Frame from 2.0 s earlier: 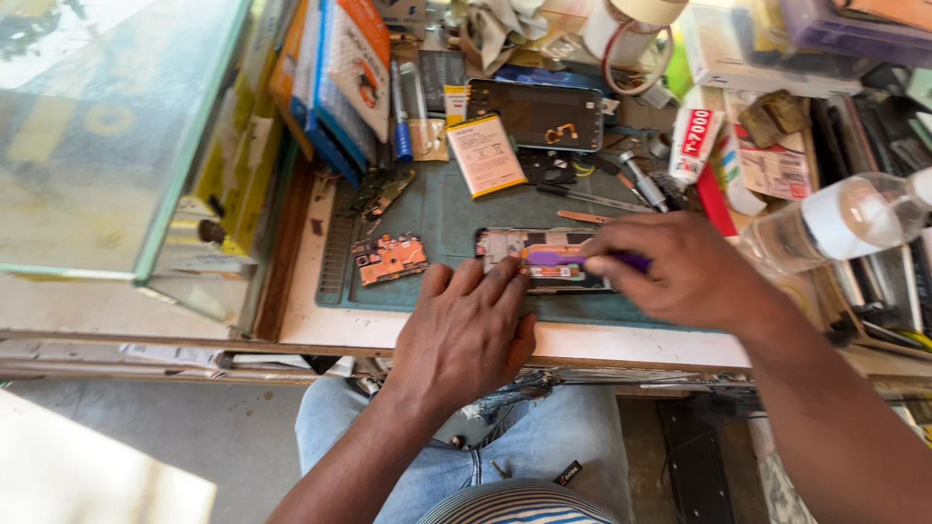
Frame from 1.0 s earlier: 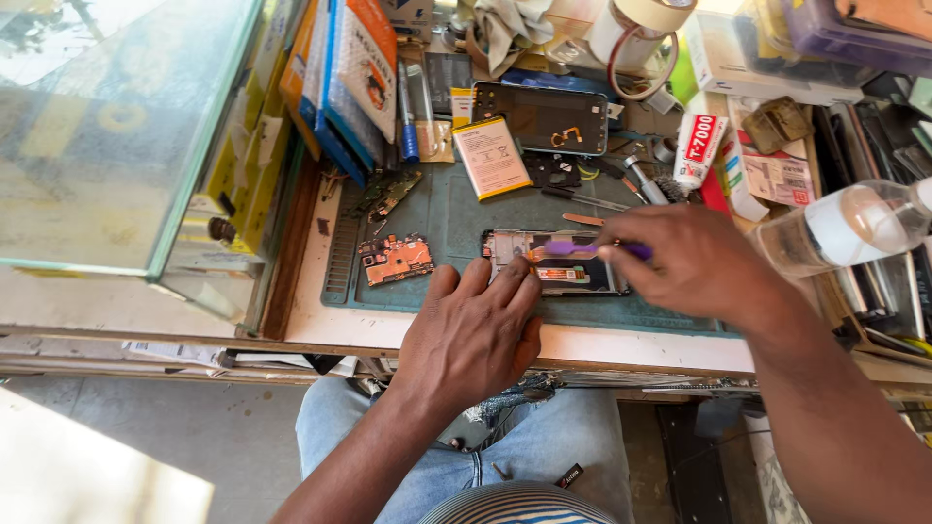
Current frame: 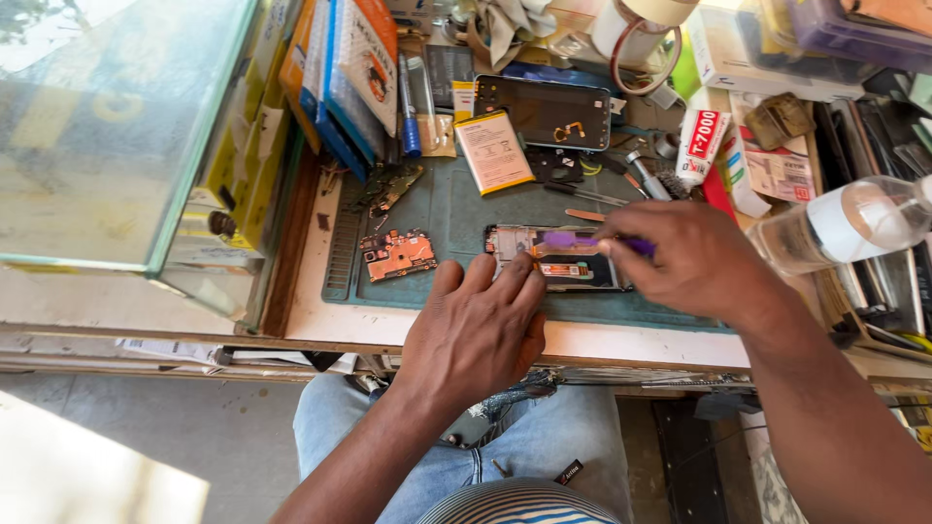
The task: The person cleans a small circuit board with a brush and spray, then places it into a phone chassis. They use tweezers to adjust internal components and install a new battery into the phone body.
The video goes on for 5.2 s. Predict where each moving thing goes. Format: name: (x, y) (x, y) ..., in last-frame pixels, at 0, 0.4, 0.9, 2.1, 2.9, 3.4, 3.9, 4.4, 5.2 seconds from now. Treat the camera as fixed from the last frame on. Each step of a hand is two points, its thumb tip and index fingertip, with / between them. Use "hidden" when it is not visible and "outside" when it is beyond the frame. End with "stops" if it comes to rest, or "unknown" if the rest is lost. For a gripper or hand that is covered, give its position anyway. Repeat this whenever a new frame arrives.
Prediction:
purple toothbrush: (615, 243) (604, 252) (606, 255) (712, 250) (709, 271) stops
copper-shielded circuit board: (399, 255) (399, 255) (399, 255) (399, 255) (399, 255) (399, 251) (403, 247) (493, 242) (518, 255)
left hand: (534, 318)/(525, 284) (537, 318)/(530, 276) (535, 321)/(529, 283) (537, 321)/(530, 278) (404, 243)/(406, 210) (388, 277)/(392, 202) (415, 252)/(392, 233) (479, 250)/(470, 238) (510, 245)/(506, 235)
right hand: (597, 252)/(603, 241) (597, 254)/(598, 241) (596, 256)/(596, 244) (702, 257)/(710, 228) (599, 270)/(605, 250) (600, 272)/(604, 254) (601, 275)/(604, 258) (603, 276)/(613, 245) (524, 313)/(540, 219)

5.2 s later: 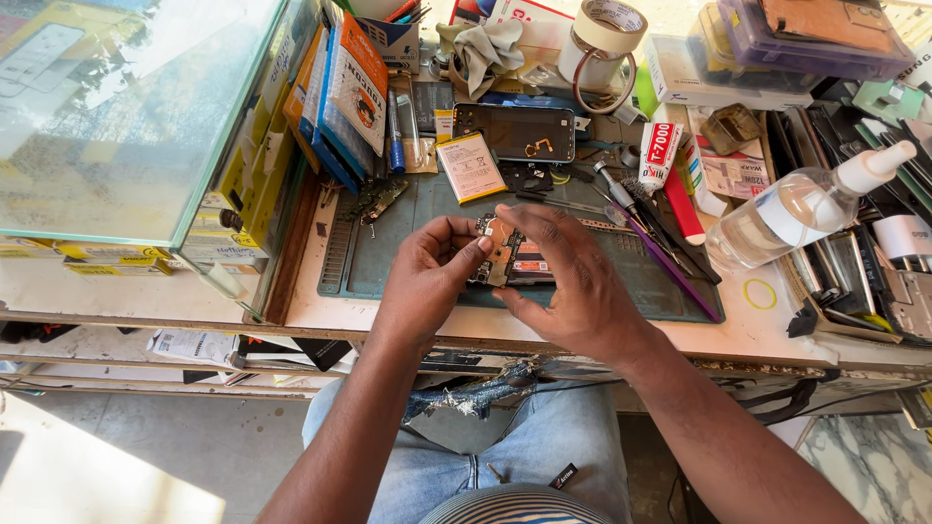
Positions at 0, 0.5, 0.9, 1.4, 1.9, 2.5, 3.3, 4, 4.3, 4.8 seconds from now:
copper-shielded circuit board: (495, 250) (504, 227) (488, 240) (490, 244) (487, 249) stops
left hand: (489, 242)/(487, 236) (453, 240)/(455, 215) (463, 250)/(456, 216) (468, 236)/(461, 232) (461, 239)/(460, 234) (469, 241)/(461, 238) (462, 247)/(462, 238) (459, 254)/(460, 231) (458, 257)/(464, 231) (460, 266)/(469, 236)
right hand: (502, 300)/(505, 211) (523, 272)/(510, 195) (511, 278)/(488, 196) (508, 284)/(487, 201) (505, 293)/(483, 208) (501, 295)/(482, 208) (515, 279)/(484, 207) (516, 279)/(486, 214) (515, 279)/(488, 216) (520, 272)/(497, 239)

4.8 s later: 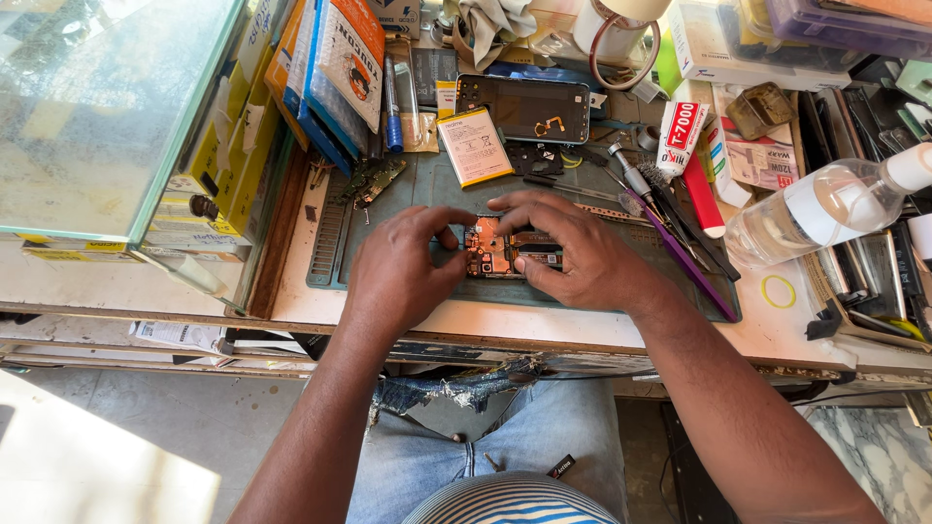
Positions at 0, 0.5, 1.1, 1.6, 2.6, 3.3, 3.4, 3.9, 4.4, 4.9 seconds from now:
copper-shielded circuit board: (488, 246) (487, 245) (490, 246) (490, 247) (489, 246) (484, 249) (485, 250) (488, 213) (495, 187) (545, 152)
open phone chassis: (534, 250) (534, 250) (533, 249) (531, 251) (531, 250) (530, 249) (531, 249) (528, 219) (532, 204) (567, 209)
left hand: (458, 259)/(467, 226) (463, 259)/(468, 247) (458, 260)/(469, 247) (458, 266)/(473, 246) (453, 264)/(461, 236) (430, 252)/(435, 230) (428, 250)/(434, 227) (465, 226)/(452, 212) (486, 213)/(472, 196) (525, 174)/(512, 131)
right hand: (523, 267)/(498, 231) (523, 268)/(510, 262) (530, 254)/(515, 246) (536, 260)/(511, 254) (535, 247)/(510, 234) (516, 272)/(500, 227) (518, 286)/(500, 221) (512, 264)/(506, 177) (513, 237)/(526, 153) (563, 164)/(551, 146)

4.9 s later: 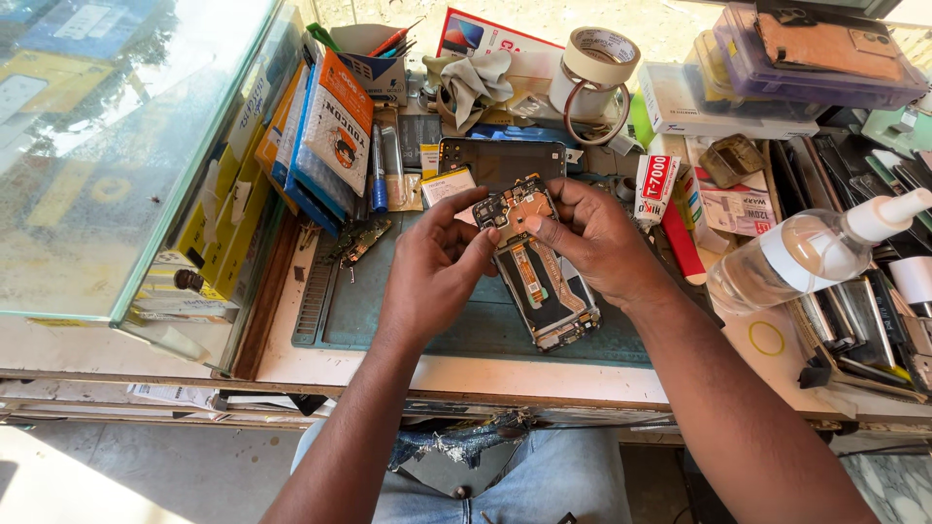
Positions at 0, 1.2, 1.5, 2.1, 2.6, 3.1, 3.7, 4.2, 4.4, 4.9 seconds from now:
copper-shielded circuit board: (514, 211) (512, 204) (521, 207) (531, 216) (528, 212) (535, 216) (564, 213) (569, 213) (567, 213) (560, 214)
open phone chassis: (537, 265) (510, 249) (520, 250) (522, 248) (532, 250) (533, 253) (556, 238) (561, 238) (559, 238) (554, 243)
left hand: (495, 234)/(482, 193) (496, 222)/(496, 214) (507, 226)/(499, 213) (522, 230)/(512, 225) (523, 228)/(511, 231) (531, 230)/(525, 216) (575, 232)/(559, 191) (581, 237)/(560, 200) stops
right hand: (531, 223)/(522, 204) (540, 215)/(544, 193) (547, 212)/(552, 193) (571, 204)/(568, 201) (582, 208)/(580, 206) (570, 206)/(570, 199) (601, 197)/(601, 196) (604, 199)/(607, 197) (603, 200)/(607, 200) (592, 204)/(605, 195)

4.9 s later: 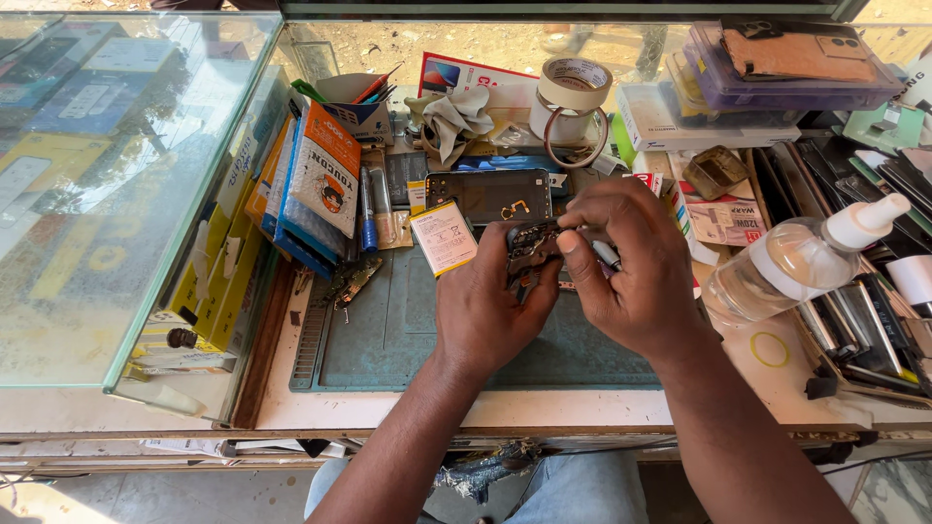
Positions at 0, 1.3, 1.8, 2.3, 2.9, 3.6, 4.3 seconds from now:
copper-shielded circuit board: (533, 243) (535, 245) (518, 250) (517, 253) (501, 249) (452, 251) (392, 315)
open phone chassis: (530, 272) (535, 280) (518, 280) (516, 279) (499, 285) (473, 299) (441, 332)
left hand: (555, 269)/(527, 229) (524, 264)/(523, 250) (542, 288)/(512, 228) (534, 286)/(510, 227) (507, 283)/(474, 232) (473, 280)/(430, 232) (427, 359)/(364, 297)
right hand: (561, 233)/(573, 223) (557, 236)/(560, 212) (536, 241)/(537, 226) (533, 238)/(538, 229) (542, 232)/(538, 205) (522, 242)/(519, 227) (577, 297)/(579, 278)

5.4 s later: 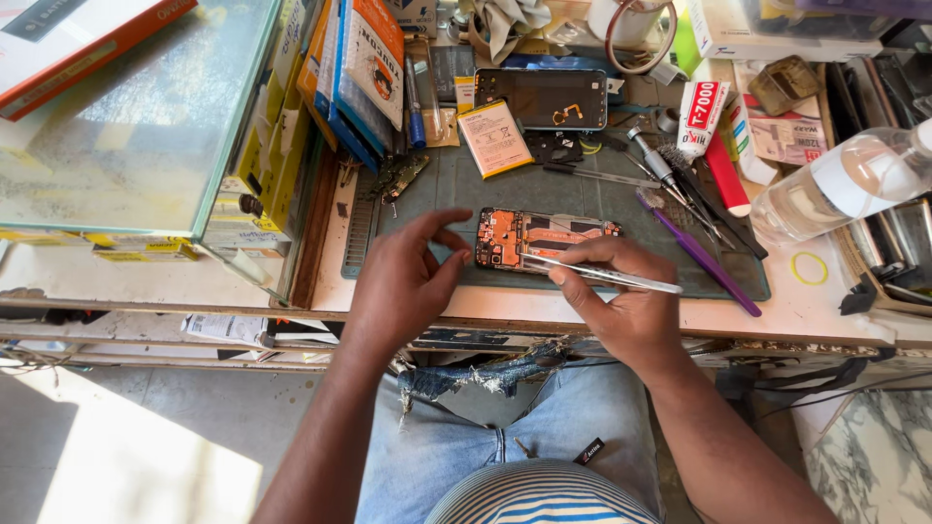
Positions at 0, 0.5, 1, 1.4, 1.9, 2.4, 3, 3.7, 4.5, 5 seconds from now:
metal tweezers: (604, 274) (594, 270) (554, 278) (557, 275) (526, 322) (544, 317) (645, 252) (544, 224) (521, 217) (526, 219)
left hand: (458, 262)/(463, 216) (467, 273)/(486, 180) (470, 268)/(487, 178) (473, 272)/(484, 181) (481, 274)/(489, 187) (491, 272)/(494, 193) (481, 279)/(492, 186) (485, 274)/(493, 188) (487, 277)/(489, 177) (493, 278)/(492, 184)
right hand: (558, 275)/(566, 258) (551, 274)/(551, 258) (517, 283)/(517, 262) (521, 278)/(524, 261) (507, 300)/(506, 292) (513, 303)/(522, 283) (612, 242)/(606, 236) (527, 280)/(526, 219) (515, 279)/(503, 210) (523, 284)/(505, 207)

